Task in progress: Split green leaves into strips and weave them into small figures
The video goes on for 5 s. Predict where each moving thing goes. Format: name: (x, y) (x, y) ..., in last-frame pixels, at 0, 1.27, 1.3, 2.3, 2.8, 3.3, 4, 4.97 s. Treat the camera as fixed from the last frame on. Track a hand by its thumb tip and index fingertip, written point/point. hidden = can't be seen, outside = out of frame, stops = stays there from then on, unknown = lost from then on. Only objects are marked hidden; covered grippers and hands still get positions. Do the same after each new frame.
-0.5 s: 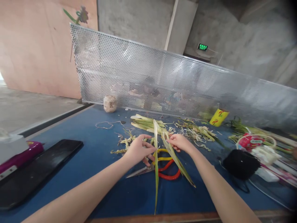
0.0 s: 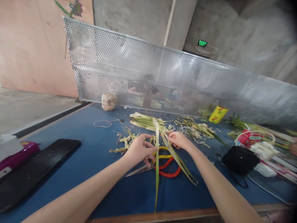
bunch of long pale green leaves: (170, 149) (169, 147) (169, 147) (170, 146) (180, 145) (158, 144) (149, 136) (138, 133)
left hand: (158, 149)/(153, 138) (157, 146)/(152, 137) (157, 146)/(152, 137) (159, 149)/(153, 140) (157, 146)/(153, 137) (152, 134)/(144, 122) (145, 126)/(143, 123) (134, 132)/(119, 100)
right hand: (167, 139)/(170, 141) (166, 137)/(168, 140) (166, 137)/(168, 139) (164, 144)/(166, 140) (171, 133)/(169, 130) (156, 118)/(155, 117) (146, 116)/(146, 116) (132, 110)/(133, 107)

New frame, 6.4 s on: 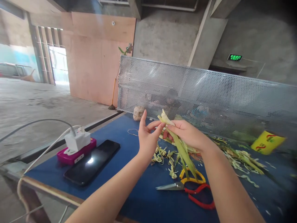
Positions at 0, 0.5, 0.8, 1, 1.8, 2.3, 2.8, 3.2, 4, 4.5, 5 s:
bunch of long pale green leaves: (178, 142) (176, 146) (177, 147) (175, 147) (168, 151) (169, 149) (169, 149) (170, 150) (170, 144) (168, 148) (158, 162)
left hand: (164, 123)/(145, 111) (164, 123)/(148, 113) (165, 124)/(146, 116) (165, 124)/(147, 115) (160, 122)/(150, 117) (164, 122)/(155, 115) (165, 123)/(155, 113) (165, 122)/(157, 113) (159, 119)/(152, 113) (156, 120)/(153, 116) (151, 121)/(149, 122)
right hand: (164, 126)/(165, 137) (164, 125)/(159, 131) (164, 126)/(160, 131) (164, 126)/(160, 132) (162, 131)/(158, 137) (164, 129)/(155, 128) (163, 132)/(154, 135) (161, 130)/(156, 136) (160, 134)/(160, 136) (160, 139)/(159, 144) (155, 151)/(164, 151)

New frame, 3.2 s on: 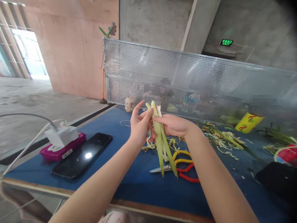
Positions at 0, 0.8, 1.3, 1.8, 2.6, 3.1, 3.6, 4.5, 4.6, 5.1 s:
bunch of long pale green leaves: (161, 136) (160, 131) (159, 135) (149, 149) (147, 150) (146, 148) (156, 134) (177, 124) (177, 124) (174, 126)
left hand: (154, 109)/(146, 101) (148, 107)/(141, 101) (145, 108)/(142, 104) (141, 110)/(138, 111) (140, 110)/(138, 110) (139, 110)/(136, 111) (134, 106)/(138, 107) (140, 140)/(144, 126) (138, 140)/(143, 124) (139, 129)/(137, 111)
right hand: (151, 118)/(146, 124) (150, 122)/(150, 124) (150, 127)/(149, 132) (145, 138)/(154, 138) (144, 143)/(152, 140) (145, 142)/(149, 142) (153, 126)/(155, 130) (175, 122)/(179, 129) (175, 122)/(179, 129) (172, 124)/(176, 130)

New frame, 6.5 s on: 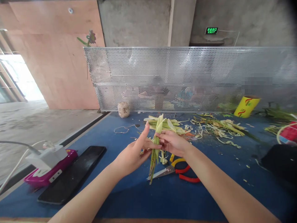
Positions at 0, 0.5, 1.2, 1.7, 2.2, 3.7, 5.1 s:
bunch of long pale green leaves: (156, 142) (153, 145) (157, 156) (156, 158) (157, 158) (144, 141) (151, 143)
left hand: (151, 151)/(147, 123) (148, 147)/(139, 119) (155, 156)/(139, 123) (155, 154)/(137, 124) (153, 156)/(136, 124) (143, 142)/(117, 118) (148, 142)/(118, 113)
right hand: (155, 133)/(161, 138) (153, 133)/(160, 143) (147, 157)/(148, 146) (148, 150)/(151, 153) (148, 153)/(140, 147) (153, 135)/(153, 135) (152, 134)/(152, 134)

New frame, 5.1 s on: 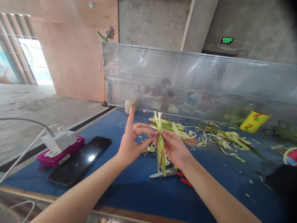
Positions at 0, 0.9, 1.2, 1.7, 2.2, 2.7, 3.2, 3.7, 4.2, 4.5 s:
bunch of long pale green leaves: (161, 141) (165, 149) (159, 144) (156, 147) (157, 148) (154, 148) (156, 150) (156, 150) (158, 150) (158, 154)
left hand: (156, 139)/(135, 107) (158, 148)/(146, 116) (160, 150)/(154, 118) (159, 151)/(165, 130) (161, 151)/(156, 121) (160, 147)/(153, 123) (158, 150)/(153, 123) (160, 152)/(154, 124) (160, 153)/(158, 129) (161, 156)/(160, 131)
right hand: (161, 133)/(161, 133) (157, 143)/(154, 142) (158, 140)/(157, 142) (157, 148)/(157, 147) (157, 146)/(157, 145) (161, 146)/(160, 144) (159, 149)/(156, 148) (162, 146)/(160, 149) (164, 144)/(162, 146) (166, 146)/(165, 154)

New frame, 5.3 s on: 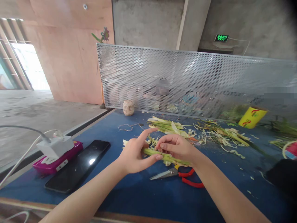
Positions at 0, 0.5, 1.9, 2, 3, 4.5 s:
bunch of long pale green leaves: (158, 154) (154, 144) (158, 147) (160, 154) (160, 157) (161, 160)
left hand: (160, 157)/(157, 130) (153, 144)/(147, 124) (158, 149)/(153, 123) (159, 156)/(156, 127) (161, 159)/(159, 132) (161, 162)/(161, 133)
right hand: (160, 147)/(157, 148) (155, 159)/(151, 147) (159, 142)/(157, 141) (158, 146)/(156, 144) (158, 153)/(159, 153) (161, 156)/(162, 157)

